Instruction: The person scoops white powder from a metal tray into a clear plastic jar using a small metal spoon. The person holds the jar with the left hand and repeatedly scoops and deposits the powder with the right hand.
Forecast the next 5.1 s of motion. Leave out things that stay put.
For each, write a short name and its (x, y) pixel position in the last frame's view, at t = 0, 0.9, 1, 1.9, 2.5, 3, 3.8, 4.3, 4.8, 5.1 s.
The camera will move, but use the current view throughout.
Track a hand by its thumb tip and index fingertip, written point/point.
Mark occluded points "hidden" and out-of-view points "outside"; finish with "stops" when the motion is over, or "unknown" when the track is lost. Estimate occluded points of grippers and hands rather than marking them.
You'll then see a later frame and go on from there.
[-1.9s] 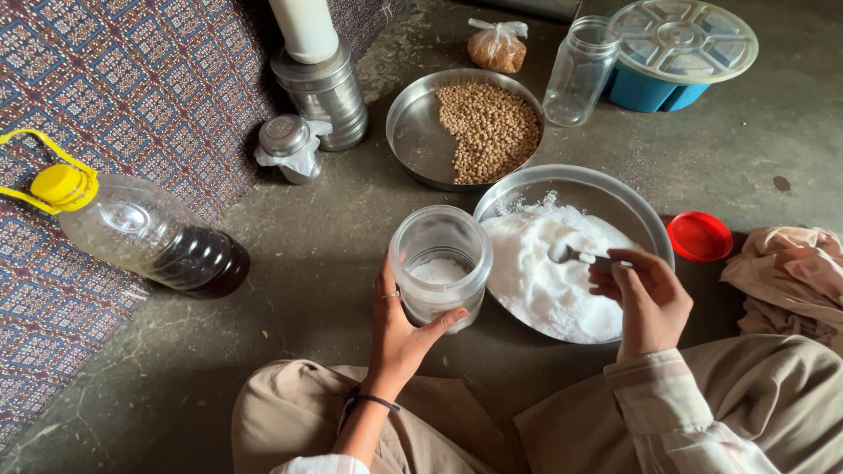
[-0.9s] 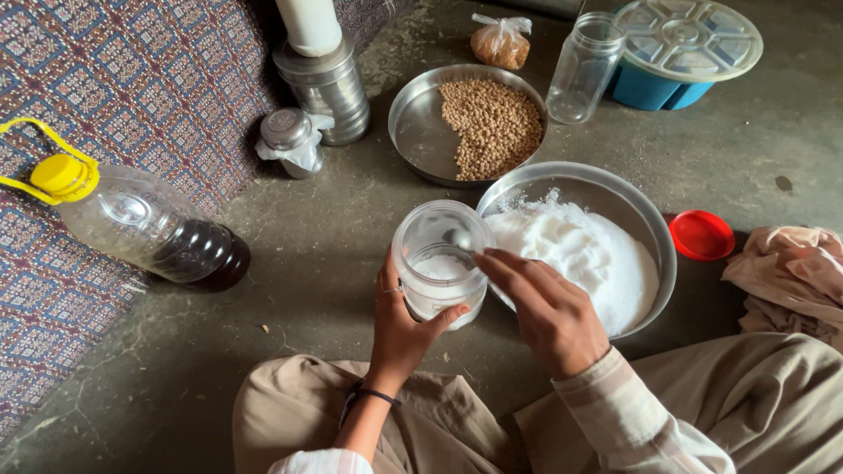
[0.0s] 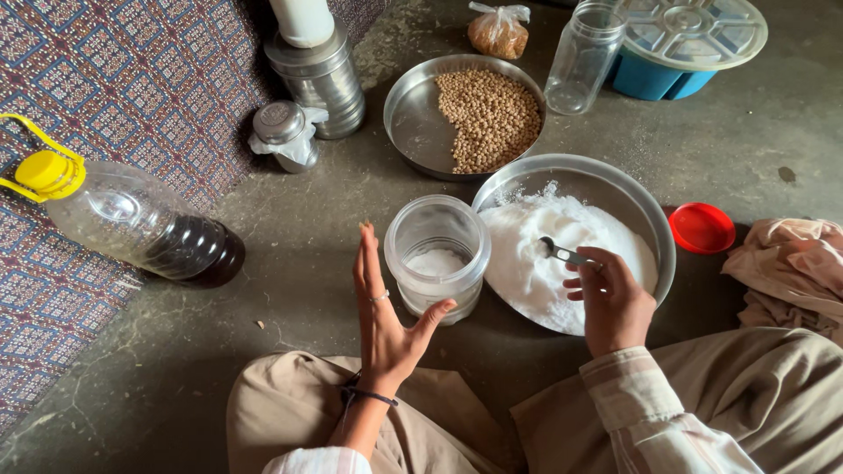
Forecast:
small metal measuring spoon: (565, 254) (460, 248) (483, 233) (574, 267) (500, 219) (552, 223) (558, 262) (575, 241) (455, 257) (495, 237)
left hand: (454, 302)/(360, 232) (456, 301)/(386, 231) stops
right hand: (584, 268)/(580, 252) (504, 287)/(471, 253) (535, 272)/(506, 239) (596, 273)/(589, 259) (546, 249)/(536, 217) (587, 245)/(582, 221) (578, 271)/(573, 255) (600, 260)/(597, 240) (495, 291)/(465, 262) (541, 263)/(525, 238)

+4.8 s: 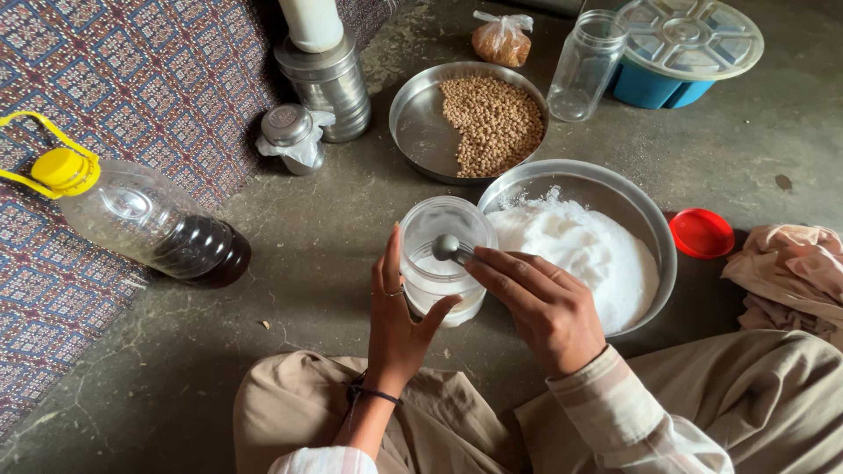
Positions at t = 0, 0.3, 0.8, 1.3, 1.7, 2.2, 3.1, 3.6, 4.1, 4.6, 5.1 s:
small metal measuring spoon: (464, 253) (502, 234) (618, 233) (567, 260) (572, 226) (484, 234) (570, 253) (566, 262) (565, 218) (516, 211) (628, 246)
right hand: (502, 286)/(473, 257) (547, 261)/(532, 236) (636, 240)/(633, 227) (593, 266)/(582, 257) (609, 245)/(595, 233) (524, 265)/(509, 238) (595, 266)/(592, 259) (587, 274)/(581, 268) (603, 243)/(592, 230) (550, 243)/(540, 217) (646, 254)/(642, 244)

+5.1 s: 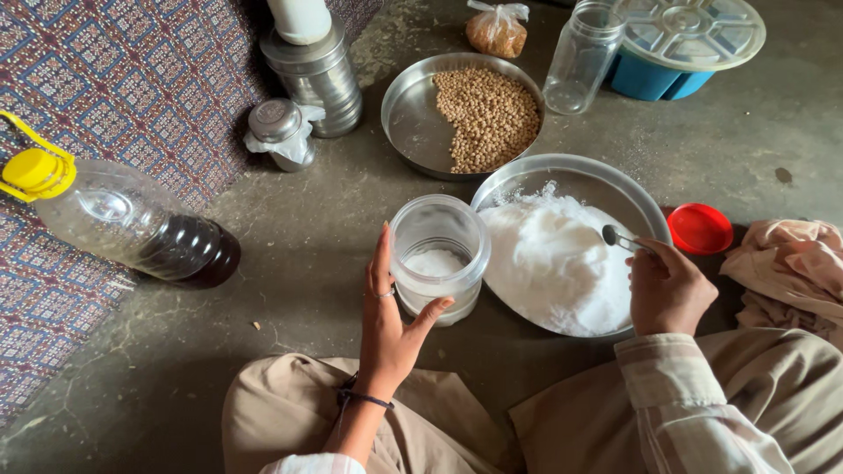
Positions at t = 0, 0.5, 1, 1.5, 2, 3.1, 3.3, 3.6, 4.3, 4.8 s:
small metal measuring spoon: (626, 242) (571, 256) (450, 233) (604, 219) (616, 258) (522, 225) (466, 240) (451, 244) (652, 257) (611, 269)
right hand: (644, 251)/(640, 240) (607, 263)/(594, 258) (489, 270)/(468, 233) (622, 238)/(624, 219) (638, 255)/(637, 250) (573, 237)/(556, 219) (492, 262)/(486, 233) (488, 275)/(467, 242) (689, 257)/(681, 254) (641, 268)/(632, 258)

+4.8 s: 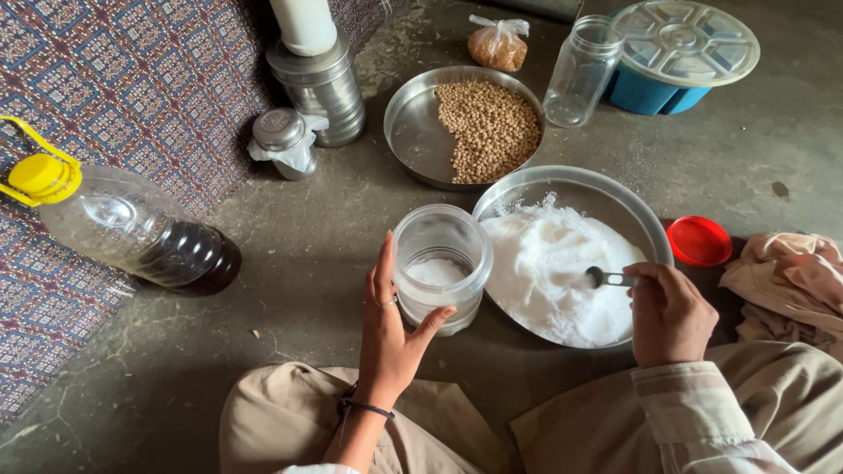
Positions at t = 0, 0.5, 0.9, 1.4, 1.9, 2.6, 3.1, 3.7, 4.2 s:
small metal measuring spoon: (613, 279) (584, 261) (480, 226) (605, 231) (576, 268) (547, 218) (491, 218) (571, 268) (554, 284)
right hand: (643, 279)/(633, 268) (624, 272)/(612, 258) (515, 257)/(506, 225) (630, 239)/(632, 226) (601, 270)/(594, 259) (585, 241)/(581, 220) (536, 245)/(520, 220) (607, 265)/(597, 259) (593, 261)/(581, 275)

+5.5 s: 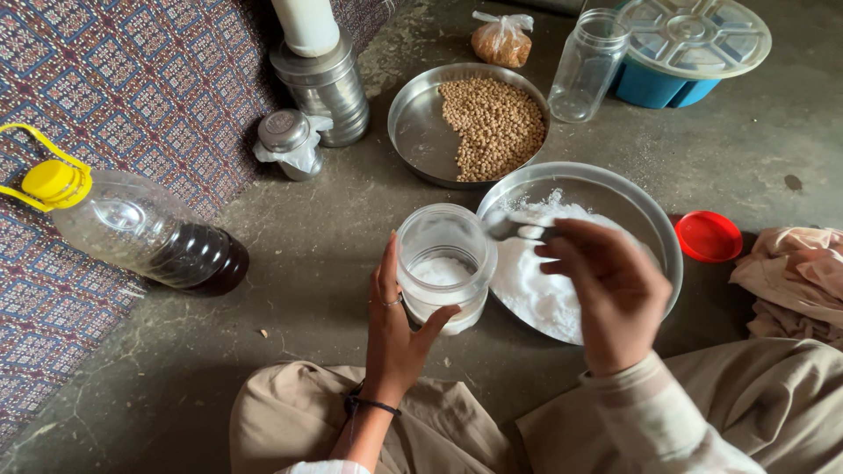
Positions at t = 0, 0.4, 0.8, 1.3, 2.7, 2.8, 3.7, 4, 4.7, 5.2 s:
small metal measuring spoon: (526, 230) (492, 240) (582, 270) (542, 268) (473, 259) (478, 247) (557, 256) (588, 238) (480, 249) (580, 227)
right hand: (560, 249)/(564, 221) (531, 268)/(519, 239) (611, 264)/(606, 256) (576, 270)/(569, 268) (513, 274)/(499, 260) (523, 273)/(507, 261) (579, 267)/(574, 257) (596, 257)/(597, 242) (528, 261)/(509, 252) (616, 250)/(608, 233)

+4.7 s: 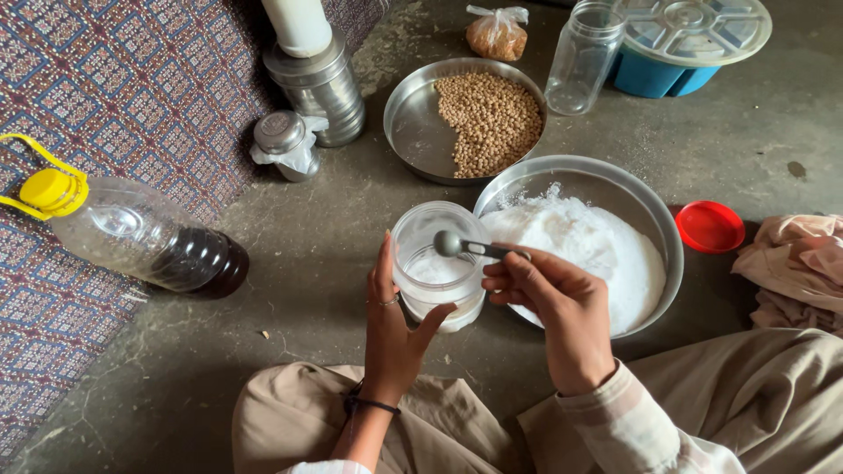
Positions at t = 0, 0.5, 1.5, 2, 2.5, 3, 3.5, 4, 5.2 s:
small metal measuring spoon: (473, 248) (574, 223) (583, 227) (451, 249) (578, 233) (539, 246) (572, 259) (498, 216) (570, 253)
right hand: (520, 259)/(502, 249) (611, 244)/(603, 227) (616, 249)/(614, 232) (502, 304)/(471, 266) (598, 246)/(596, 228) (569, 267)/(549, 246) (607, 272)/(598, 263) (548, 246)/(539, 219) (600, 259)/(592, 252)

